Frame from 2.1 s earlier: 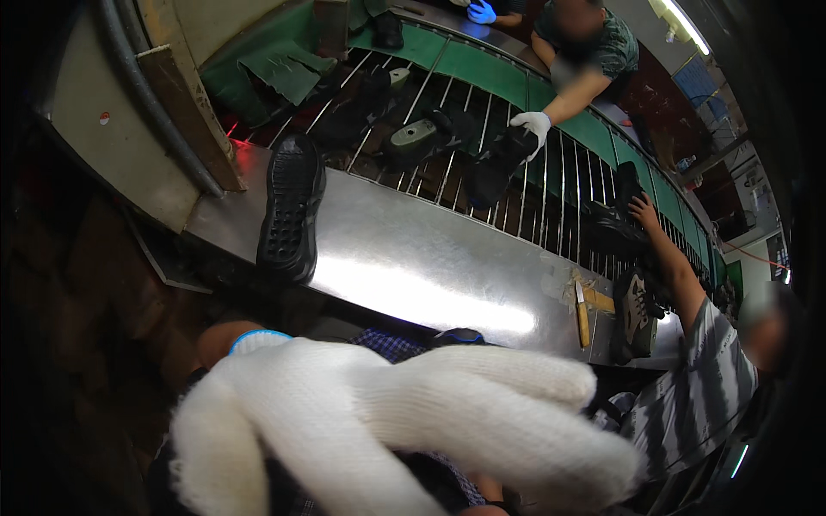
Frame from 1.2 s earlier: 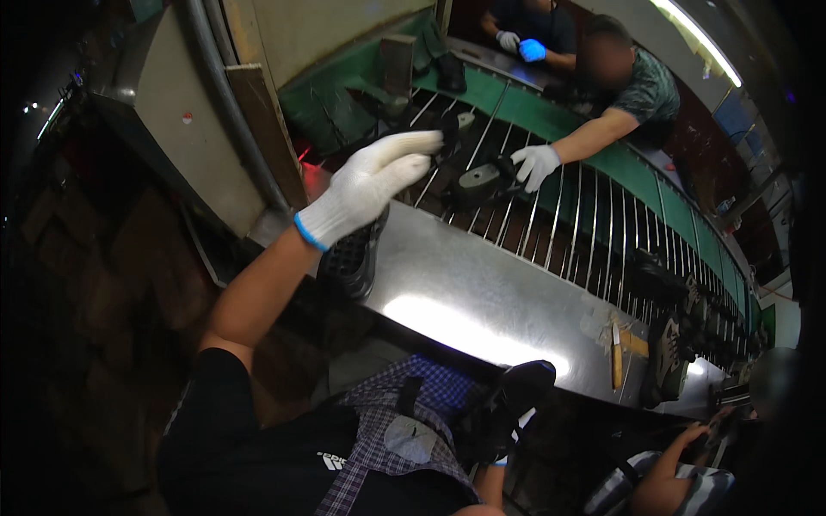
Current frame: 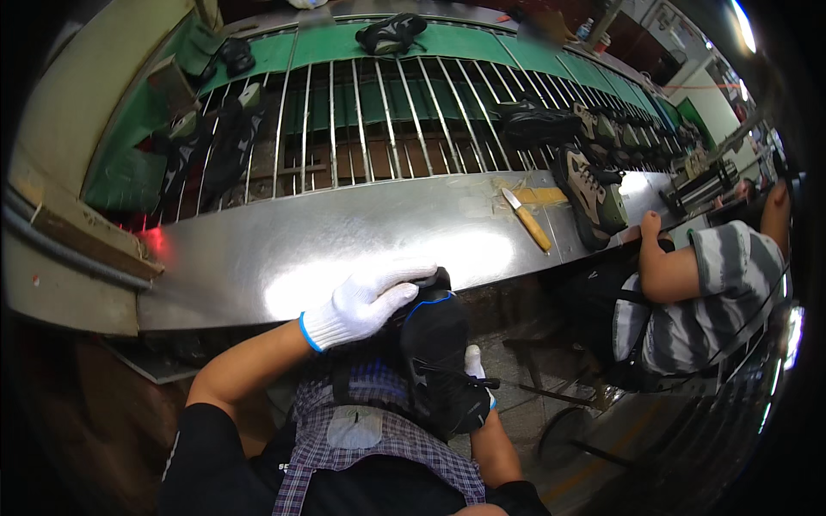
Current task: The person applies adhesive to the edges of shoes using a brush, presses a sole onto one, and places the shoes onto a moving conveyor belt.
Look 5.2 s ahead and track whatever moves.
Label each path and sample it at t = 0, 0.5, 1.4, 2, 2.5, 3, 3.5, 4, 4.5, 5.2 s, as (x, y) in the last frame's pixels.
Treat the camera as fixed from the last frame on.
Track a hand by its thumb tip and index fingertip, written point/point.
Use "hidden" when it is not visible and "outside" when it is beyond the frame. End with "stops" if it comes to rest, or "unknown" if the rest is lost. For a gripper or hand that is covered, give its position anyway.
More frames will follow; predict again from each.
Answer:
black sneaker upper with grey logo: (441, 361) (430, 362) (447, 382) (472, 363) (470, 367) (469, 365) (444, 328) (431, 353) (358, 352) (364, 344)
black rubber sole: (403, 322) (401, 325) (396, 360) (438, 345) (435, 352) (431, 356) (399, 309) (377, 343) (407, 322) (420, 344)
left hand: (409, 292)/(427, 269) (401, 297)/(423, 278) (438, 350)/(466, 296) (436, 341)/(457, 297) (434, 349)/(458, 304) (433, 359)/(452, 319) (425, 249)/(445, 222) (436, 285)/(451, 247) (328, 240)/(350, 232) (335, 234)/(351, 225)
right hand: (463, 340)/(428, 331) (460, 343)/(424, 329) (483, 351)/(439, 335) (511, 351)/(459, 340) (507, 357)/(457, 344) (505, 355)/(459, 342) (478, 321)/(433, 312) (463, 325)/(417, 316) (397, 402)/(398, 345) (351, 248)/(347, 231)

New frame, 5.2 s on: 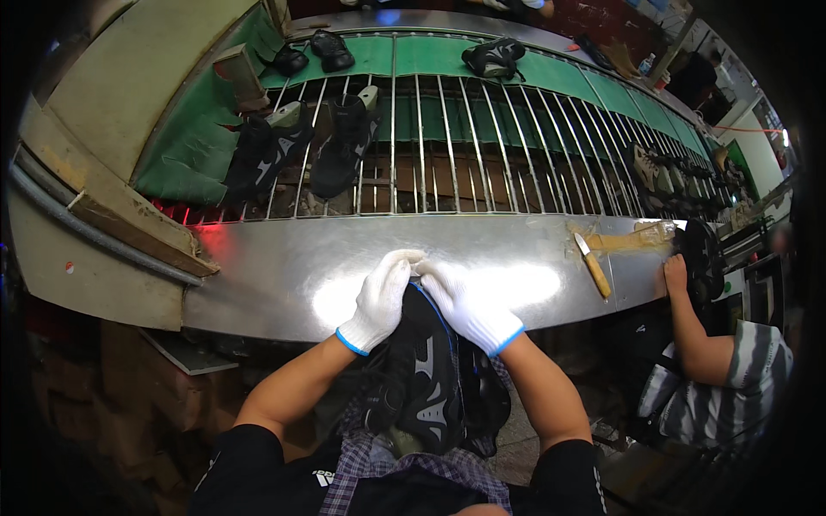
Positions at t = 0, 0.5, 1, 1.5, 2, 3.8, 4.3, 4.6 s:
black sneaker upper with grey logo: (419, 374) (415, 392) (416, 391) (419, 392) (422, 411) (401, 390) (423, 383) (427, 357)
black rubber sole: (475, 381) (465, 375) (467, 398) (460, 370) (479, 406) (460, 416) (436, 421) (433, 433)
left hand: (404, 265)/(418, 256) (446, 296)/(431, 298) (447, 288)/(429, 294) (442, 275)/(436, 281) (399, 281)/(433, 266) (407, 405)/(420, 351) (448, 366)/(450, 340) (430, 460)/(423, 413)
right hand: (420, 282)/(416, 264) (464, 385)/(472, 320) (447, 360)/(462, 293) (460, 397)/(455, 353) (453, 330)/(443, 294) (505, 401)/(503, 371) (488, 425)/(454, 398) (435, 464)/(447, 410)

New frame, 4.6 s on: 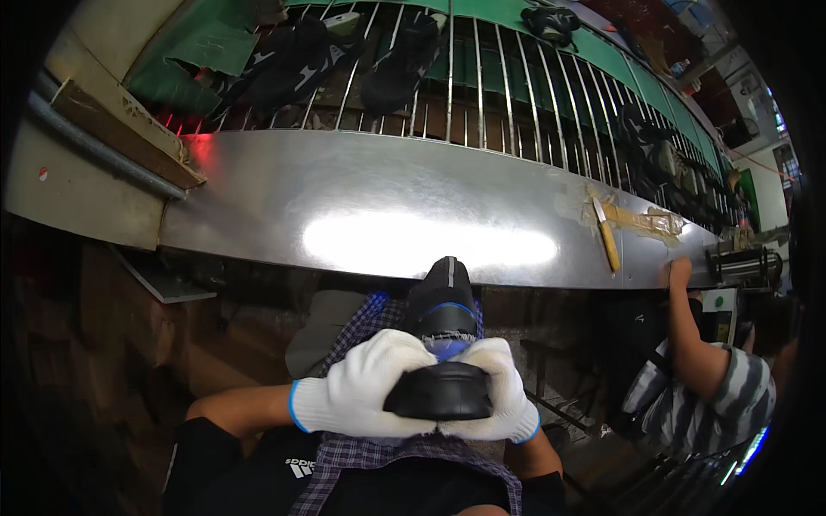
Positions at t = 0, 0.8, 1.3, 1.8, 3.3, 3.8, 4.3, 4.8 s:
black sneaker upper with grey logo: (443, 299) (444, 306) (432, 309) (423, 230) (430, 221) (404, 250) (387, 262) (385, 241)
black rubber sole: (439, 390) (443, 366) (451, 348) (425, 186) (427, 196) (422, 203) (373, 200) (380, 180)
knife with yellow wooden handle: (605, 233) (605, 233) (605, 233) (605, 233) (357, 247) (537, 233) (532, 194) (511, 203)
left hand: (432, 422)/(433, 365) (444, 393)/(430, 333) (380, 305)/(381, 274) (360, 238)/(327, 209) (383, 276)/(318, 189) (368, 281)/(320, 192) (494, 240)/(500, 197) (315, 257)/(285, 158)
right hand: (434, 427)/(459, 364) (447, 404)/(468, 331) (438, 386)/(434, 337) (583, 229)/(591, 208) (368, 267)/(392, 251) (533, 253)/(550, 251) (514, 202)/(533, 198) (495, 215)/(513, 204)

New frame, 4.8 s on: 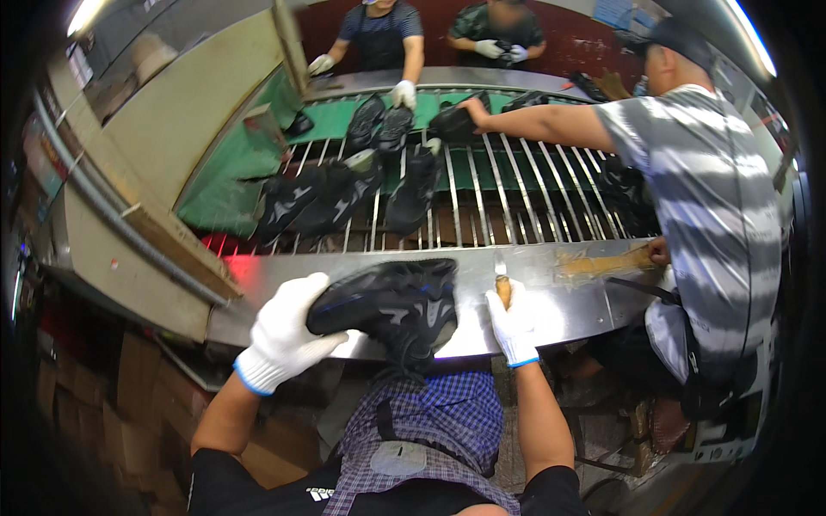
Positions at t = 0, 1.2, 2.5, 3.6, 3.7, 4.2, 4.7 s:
black sneaker upper with grey logo: (394, 320) (374, 310) (366, 335) (360, 371) (352, 371) (396, 333) (570, 174)
black rubber sole: (385, 280) (394, 275) (364, 297) (406, 366) (400, 367) (438, 321) (586, 162)
knife with yellow wooden handle: (502, 281) (394, 302) (547, 280) stops
left hand: (347, 336)/(321, 270) (370, 306)/(370, 280) (295, 296)/(301, 288) (359, 266)/(369, 268) (350, 272)/(365, 277) (357, 264)/(360, 260) (342, 292)/(339, 281)
right hand: (490, 294)/(504, 281) (405, 325)/(420, 317) (436, 298)/(444, 285) (365, 272)/(362, 266) (369, 300)/(366, 280) (462, 359)/(431, 349) (548, 211)/(554, 202)

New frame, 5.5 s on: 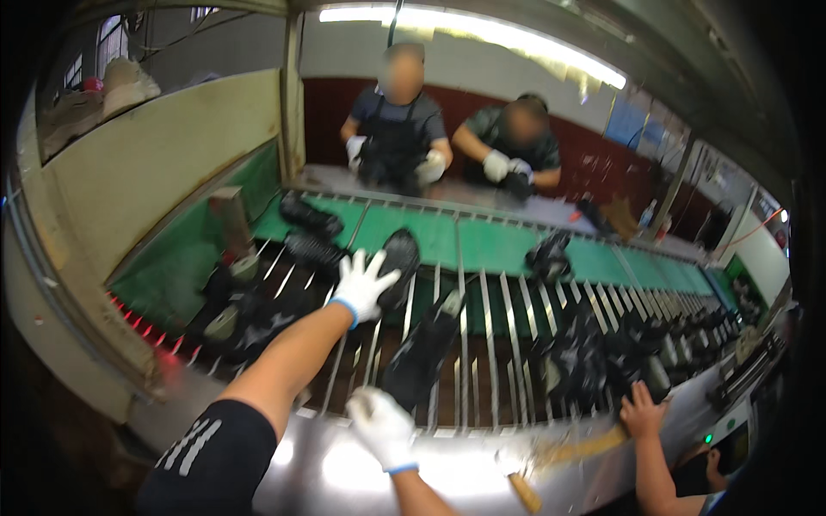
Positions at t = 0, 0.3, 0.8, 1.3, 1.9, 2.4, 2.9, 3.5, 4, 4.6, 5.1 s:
black rubber sole: (396, 264) (396, 264) (414, 279) (333, 399) (320, 487) (294, 482) (294, 482) (294, 482) (294, 482) (291, 489) outside
black rubber sole: (314, 252) (314, 252) (315, 271) (280, 401) (271, 430) (177, 419) stops
black sneaker upper with grey logo: (423, 351) (423, 351) (423, 351) (423, 351) (423, 351) (423, 351) (429, 356) (459, 416) outside outside outside
left hand: (371, 313)/(389, 277) (370, 306)/(370, 283) (391, 321)/(385, 293) (266, 448)/(281, 389) (260, 506)/(259, 482) (248, 504)/(236, 489) (269, 484)/(265, 474) (272, 482)/(264, 467) outside (291, 410)/(308, 405) outside
right hand: (349, 401)/(355, 392) (351, 400)/(356, 393) (348, 396)/(353, 388) (355, 394)/(361, 388) (362, 462)/(394, 434) (431, 401)/(458, 381) (433, 326)/(458, 299) (452, 409)/(455, 383) outside outside outside

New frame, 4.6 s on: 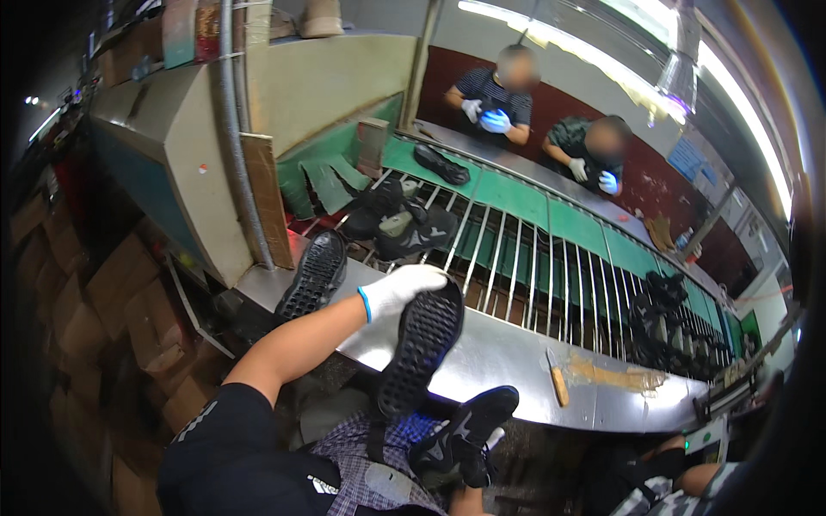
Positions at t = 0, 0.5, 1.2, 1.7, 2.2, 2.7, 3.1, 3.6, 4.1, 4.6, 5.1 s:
black rubber sole: (421, 346) (459, 401) (448, 410) (447, 413) (456, 417) (464, 432) (464, 433) (464, 437) (430, 423) (452, 419) (455, 440)
black sneaker upper with grey logo: (465, 435) (457, 459) (466, 445) (472, 444) (483, 450) (489, 452) (489, 452) (493, 450) (465, 439) (415, 415) (420, 406)
left hand: (442, 279)/(450, 280) (462, 389)/(481, 374) (453, 392)/(475, 389) (459, 394)/(480, 394) (448, 428)/(479, 378) (452, 439)/(483, 412) (460, 445)/(491, 413) (444, 439)/(473, 424) (478, 399)/(497, 374) (427, 377)/(442, 350) (430, 389)/(444, 362)
right hand: (492, 427)/(464, 412) (492, 448)/(454, 429) (475, 445)/(443, 428) (490, 447)/(454, 426) (510, 454)/(471, 431) (528, 455)/(496, 427) (525, 459)/(495, 434) (518, 459)/(491, 434) (490, 438)/(466, 417) (432, 470)/(450, 437) (450, 385)/(459, 366)

